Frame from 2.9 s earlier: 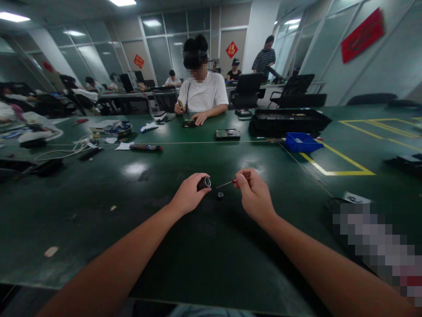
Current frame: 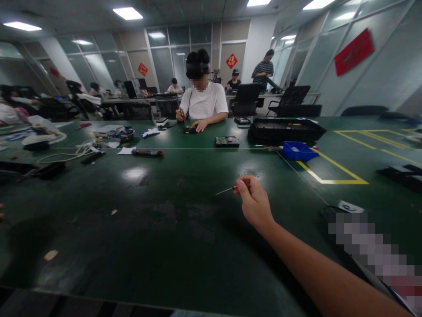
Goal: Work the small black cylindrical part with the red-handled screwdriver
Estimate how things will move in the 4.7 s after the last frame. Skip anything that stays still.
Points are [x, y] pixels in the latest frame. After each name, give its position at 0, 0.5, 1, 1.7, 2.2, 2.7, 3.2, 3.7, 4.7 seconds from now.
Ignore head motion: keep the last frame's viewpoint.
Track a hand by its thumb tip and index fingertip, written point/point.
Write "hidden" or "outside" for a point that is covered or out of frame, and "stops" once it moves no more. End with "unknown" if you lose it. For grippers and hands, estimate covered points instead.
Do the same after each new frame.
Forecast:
red-handled screwdriver: [233, 188] [233, 187] [234, 187] [232, 188] [231, 193] [228, 187] [227, 188] [224, 193] [225, 192]
black cylindrical part: hidden [46, 193] [142, 175] [202, 192] stops
right hand: [238, 181]/[236, 184] [238, 181]/[235, 184] [238, 181]/[236, 184] [236, 181]/[234, 184] [232, 185]/[232, 188] [233, 184]/[231, 183] [232, 183]/[231, 186] [223, 191]/[236, 204] [229, 187]/[226, 181]

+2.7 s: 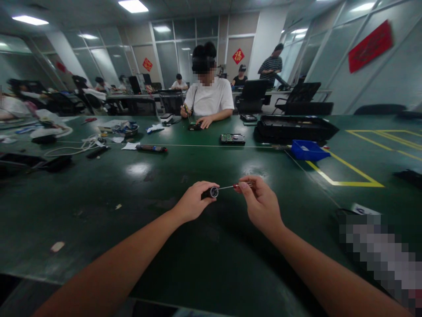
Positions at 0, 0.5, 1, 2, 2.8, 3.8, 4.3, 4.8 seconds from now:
right hand: [241, 183]/[239, 181] [240, 182]/[239, 185] [231, 189]/[243, 203] [237, 186]/[233, 180] [245, 176]/[240, 182] [235, 185]/[231, 186] [241, 182]/[237, 184] [240, 183]/[236, 187]

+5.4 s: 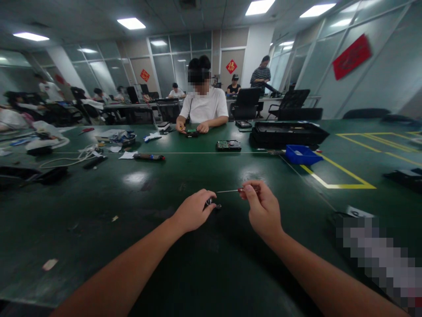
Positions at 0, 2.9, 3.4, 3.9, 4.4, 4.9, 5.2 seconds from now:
red-handled screwdriver: [239, 190] [235, 196] [234, 195] [230, 197] [233, 196] [231, 194] [230, 198]
black cylindrical part: hidden hidden [150, 175] [206, 205] [205, 197] stops
right hand: [246, 186]/[242, 186] [239, 189]/[235, 191] [239, 189]/[236, 192] [231, 193]/[230, 193] [237, 193]/[233, 192] [236, 190]/[233, 189] [230, 191]/[239, 207]

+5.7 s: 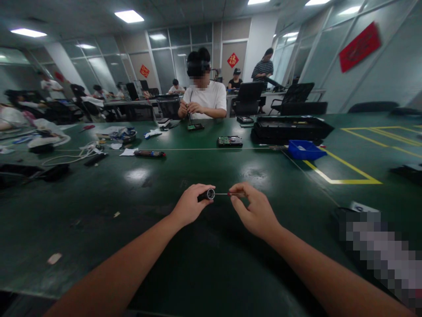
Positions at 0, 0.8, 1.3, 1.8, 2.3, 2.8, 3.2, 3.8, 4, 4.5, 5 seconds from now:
red-handled screwdriver: [230, 194] [232, 189] [234, 189] [232, 189] [229, 193] [234, 190] stops
black cylindrical part: [208, 195] [208, 193] [206, 193] [208, 194] [207, 194] [208, 192] [206, 193] [206, 195] [201, 187] [205, 199] [190, 187]
left hand: [211, 200]/[216, 187] [212, 199]/[216, 187] [208, 198]/[214, 187] [212, 200]/[216, 189] [211, 200]/[215, 188] [210, 196]/[216, 186] [210, 198]/[214, 188] [210, 200]/[213, 191] [206, 192]/[207, 181] [212, 201]/[215, 196] [202, 186]/[202, 188]
right hand: [232, 195]/[229, 192] [237, 184]/[235, 184] [241, 180]/[237, 184] [236, 182]/[234, 187] [232, 189]/[229, 193] [241, 178]/[238, 185] [245, 178]/[241, 183] [239, 183]/[237, 187] stops

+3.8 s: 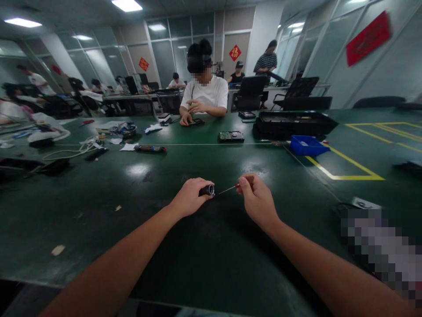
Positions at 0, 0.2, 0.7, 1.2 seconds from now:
black cylindrical part: [208, 190] [203, 182] [207, 194] [191, 182]
left hand: [211, 195]/[215, 186] [208, 187]/[208, 176] [214, 196]/[216, 191] [203, 181]/[203, 183]

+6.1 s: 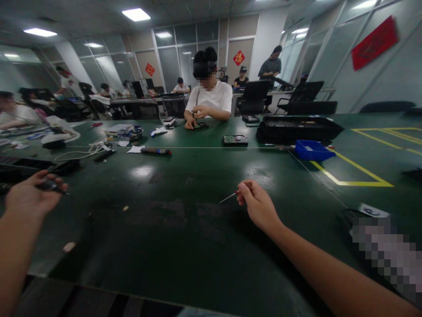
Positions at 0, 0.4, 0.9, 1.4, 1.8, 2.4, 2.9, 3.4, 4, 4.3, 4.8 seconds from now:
red-handled screwdriver: [237, 193] [238, 192] [240, 193] [240, 186] [238, 188] [236, 189] [235, 190] [236, 192] [241, 191] [242, 186] [237, 191]
black cylindrical part: hidden [140, 168] [210, 187] [211, 189] [213, 190] stops
right hand: [240, 183]/[238, 190] [243, 183]/[240, 189] [242, 184]/[239, 189] [246, 183]/[243, 182] [243, 184]/[240, 183] [239, 184]/[242, 194] [236, 189]/[237, 191] [238, 189]/[234, 183] [248, 177]/[245, 185] [247, 179]/[244, 183] [238, 185]/[245, 199]

